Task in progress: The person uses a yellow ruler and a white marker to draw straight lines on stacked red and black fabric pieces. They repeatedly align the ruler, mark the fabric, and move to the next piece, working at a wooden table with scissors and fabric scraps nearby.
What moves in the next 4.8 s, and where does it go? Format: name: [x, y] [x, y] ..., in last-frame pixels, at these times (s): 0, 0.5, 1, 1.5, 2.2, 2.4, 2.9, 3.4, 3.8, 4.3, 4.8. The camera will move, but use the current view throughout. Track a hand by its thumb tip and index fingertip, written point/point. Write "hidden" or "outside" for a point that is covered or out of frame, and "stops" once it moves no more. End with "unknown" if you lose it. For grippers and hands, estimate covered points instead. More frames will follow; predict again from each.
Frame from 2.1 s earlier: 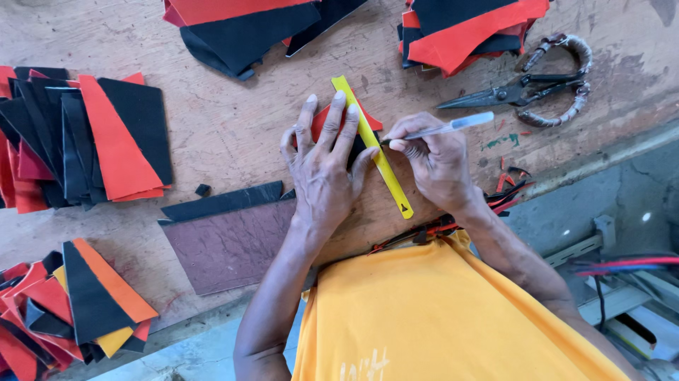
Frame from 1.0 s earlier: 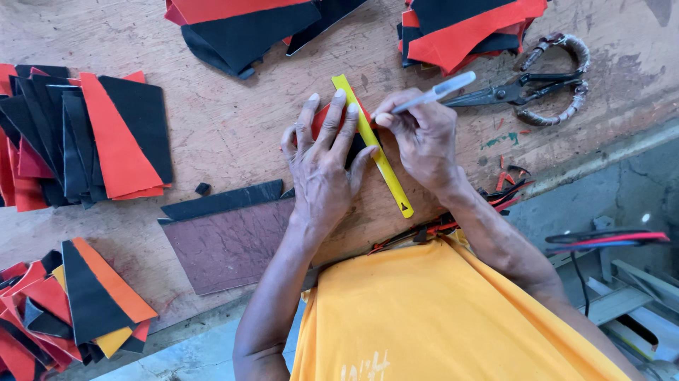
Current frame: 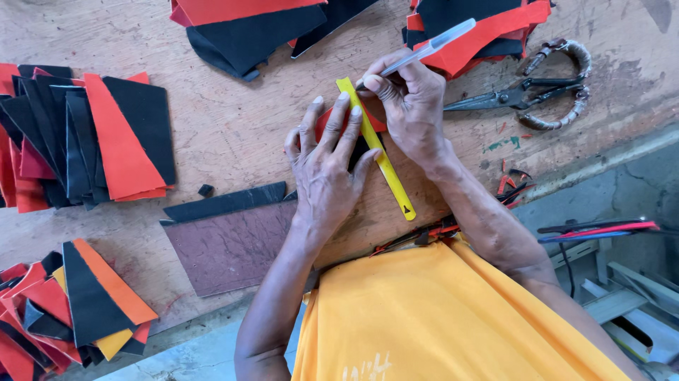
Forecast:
yellow ruler: [377, 148] [378, 148] [377, 149] [379, 150] [378, 147] [381, 140] [403, 106] [378, 137] [377, 142] [382, 143] [394, 152]
translucent white marker pen: [416, 56] [421, 58] [421, 59] [429, 66] [432, 135] [393, 157] [417, 123] [389, 172] [396, 173] [398, 173] [401, 174]
red and black fabric piece: [348, 129] [349, 129] [350, 129] [351, 130] [351, 128] [353, 126] [307, 112] [311, 110] [313, 108] [319, 108] [511, 26]
left hand: [378, 154]/[356, 111] [379, 155]/[357, 110] [379, 155]/[358, 110] [380, 155]/[358, 110] [370, 144]/[350, 101] [356, 140]/[327, 104] [298, 121]/[290, 100] [245, 114]/[287, 94] [241, 112]/[293, 91] [266, 114]/[297, 88] [492, 36]/outside
right hand: [369, 77]/[373, 73] [370, 77]/[375, 72] [373, 78]/[377, 73] [381, 92]/[387, 88] [413, 149]/[410, 151] [390, 177]/[409, 156] [419, 144]/[429, 129] [397, 172]/[393, 148] [391, 176]/[392, 152] [392, 168]/[397, 153] [403, 164]/[407, 153]

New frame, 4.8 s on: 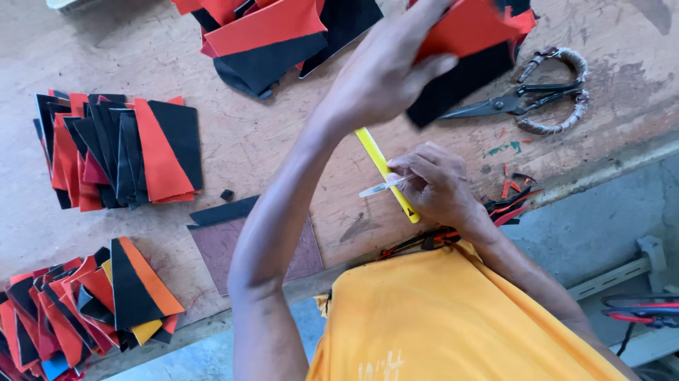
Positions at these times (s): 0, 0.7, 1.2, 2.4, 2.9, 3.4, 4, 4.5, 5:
yellow ruler: [382, 165] [383, 162] [364, 132] [384, 91] [400, 71] [407, 75] [411, 81] [358, 142] [360, 149]
translucent white marker pen: [390, 184] [389, 185] [389, 180] [418, 165] [425, 157] [428, 158] [428, 160] [367, 209] [362, 209]
red and black fabric piece: [462, 51] [450, 37] stops
red and black fabric piece with a curved notch: [265, 47] [265, 47] [265, 47] [273, 33] [329, 116] [322, 119] [349, 137] [334, 134] [337, 135]
left hand: [446, 60]/[448, 5] [352, 129]/[337, 95] [324, 81]/[304, 70] [269, 29]/[256, 38] [297, 76]/[291, 68] [276, 101]/[268, 85] [331, 141]/[323, 145] [327, 138]/[309, 109] [340, 145]/[338, 114]
right hand: [392, 176]/[394, 165] [386, 188]/[396, 167] [394, 177]/[400, 156] [404, 161]/[410, 141] [406, 149]/[411, 135] [409, 148]/[412, 135] [410, 150]/[413, 136] [374, 195]/[381, 170] [371, 200]/[372, 158]

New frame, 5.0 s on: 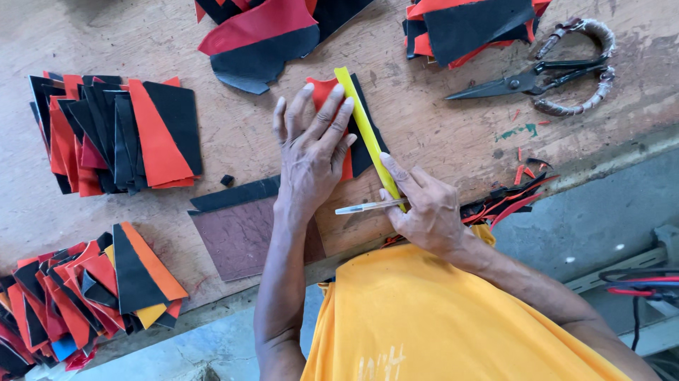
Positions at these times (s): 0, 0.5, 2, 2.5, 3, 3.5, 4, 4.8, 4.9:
yellow ruler: [372, 141] [372, 140] [371, 139] [370, 138] [365, 137] [361, 136] [362, 136] [383, 99] [383, 101]
translucent white marker pen: [375, 205] [372, 206] [376, 215] [470, 152] [437, 140] [425, 125] [414, 106] [404, 117] [394, 117]
red and black fabric piece with a curved notch: [347, 127] [349, 128] [348, 130] [344, 128] [340, 128] [336, 126] stops
left hand: [350, 136]/[348, 102] [355, 139]/[356, 101] [357, 139]/[360, 103] [370, 147]/[356, 100] [371, 151]/[351, 98] [367, 149]/[348, 97] [362, 145]/[347, 101] [336, 129]/[298, 111] [343, 134]/[301, 109]
right hand: [384, 194]/[385, 151] [383, 195]/[385, 151] [384, 197]/[386, 153] [412, 152]/[419, 149] [390, 154]/[393, 149] [379, 140]/[384, 138] [397, 132]/[394, 132] [411, 141]/[424, 133] [400, 149]/[420, 135]

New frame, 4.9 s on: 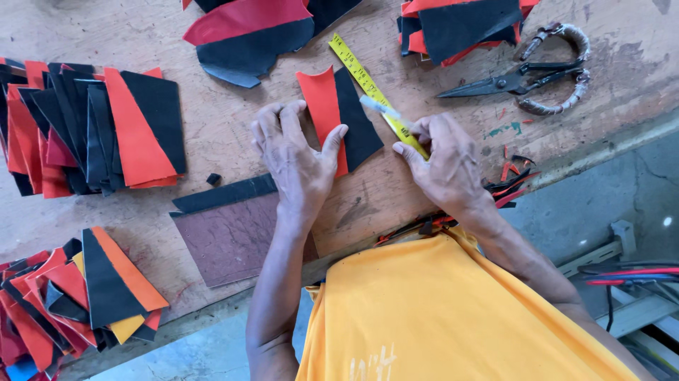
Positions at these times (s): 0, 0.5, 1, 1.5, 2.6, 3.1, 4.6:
yellow ruler: [382, 101] [408, 89] [371, 124] [368, 133] stops
translucent white marker pen: [393, 116] [420, 111] [378, 143] [377, 165] [378, 172] [376, 173] [393, 165]
left hand: [344, 132]/[304, 106] [309, 130]/[317, 98] [358, 145]/[328, 94] [359, 151]/[352, 101] [361, 145]/[349, 99] [360, 146]/[350, 99] [372, 142]/[349, 99]
right hand: [398, 148]/[418, 134] [424, 141]/[442, 144] [387, 173]/[397, 150] [394, 177]/[394, 149] [386, 187]/[392, 150] [385, 188]/[390, 150] [402, 171]/[397, 162]

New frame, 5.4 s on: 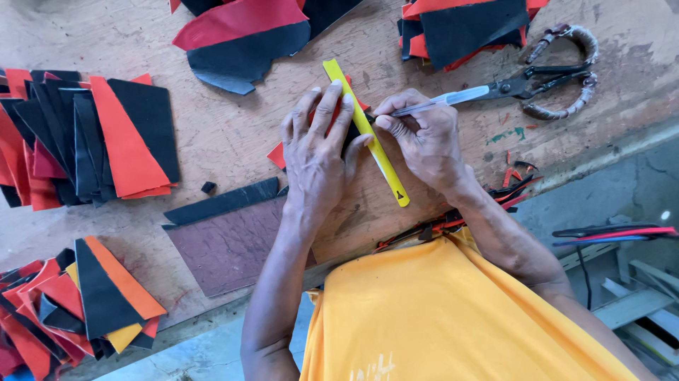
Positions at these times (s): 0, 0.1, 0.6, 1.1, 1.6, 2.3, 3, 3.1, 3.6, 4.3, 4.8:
yellow ruler: [366, 132] [366, 133] [364, 132] [367, 133] [367, 135] [366, 132] [366, 132] [367, 131] [375, 125] [424, 84] [426, 84]
translucent white marker pen: [431, 104] [429, 105] [431, 110] [436, 110] [427, 99] [415, 53] [410, 60] [407, 60] [376, 136] [431, 102] [428, 103]
red and black fabric piece with a curved notch: [328, 128] [328, 129] [325, 128] [327, 129] [328, 129] [328, 125] [327, 125] [328, 123] [333, 121] [343, 125] [346, 142]
left hand: [368, 138]/[346, 99] [367, 139]/[346, 99] [366, 140]/[345, 99] [367, 140]/[347, 101] [368, 142]/[349, 101] [368, 140]/[348, 97] [367, 138]/[348, 96] [367, 136]/[348, 94] [333, 117]/[315, 87] [333, 111]/[320, 104] [332, 123]/[327, 110]
right hand: [379, 118]/[383, 113] [377, 116]/[380, 112] [377, 114]/[379, 112] [377, 118]/[381, 117] [371, 104]/[375, 102] [362, 70]/[365, 66] [359, 72]/[360, 69] [358, 72]/[358, 70] [388, 170]/[403, 145] [432, 138]/[441, 123] [431, 137]/[440, 121]

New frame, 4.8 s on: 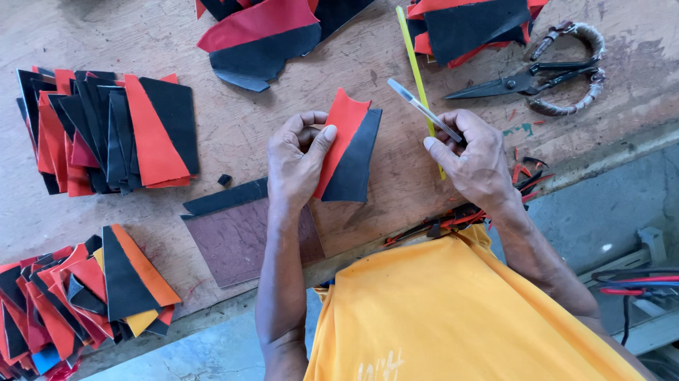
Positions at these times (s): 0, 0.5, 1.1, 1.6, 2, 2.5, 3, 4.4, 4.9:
yellow ruler: [421, 92] [425, 91] [427, 93] [384, 131] [372, 144] stops
translucent white marker pen: [424, 110] [430, 111] [439, 117] [387, 160] [372, 169] [371, 174] [371, 175] [372, 176] [435, 155]
red and black fabric piece with a curved notch: [346, 147] [326, 111] [331, 130] [334, 124] [333, 124] [335, 123] [334, 124] stops
left hand: [332, 129]/[328, 117] [318, 134]/[290, 123] [344, 162]/[324, 160] [354, 150]/[333, 102] [353, 146]/[354, 109] [355, 145]/[360, 109] [357, 149]/[362, 109] [373, 156]/[362, 109] [374, 156]/[358, 109]
right hand: [428, 142]/[437, 127] [432, 141]/[439, 130] [436, 140]/[442, 128] [401, 172]/[411, 157] [383, 192]/[389, 153] [382, 199]/[390, 160] [383, 197]/[391, 159] [385, 197]/[391, 160] [416, 168]/[410, 172]

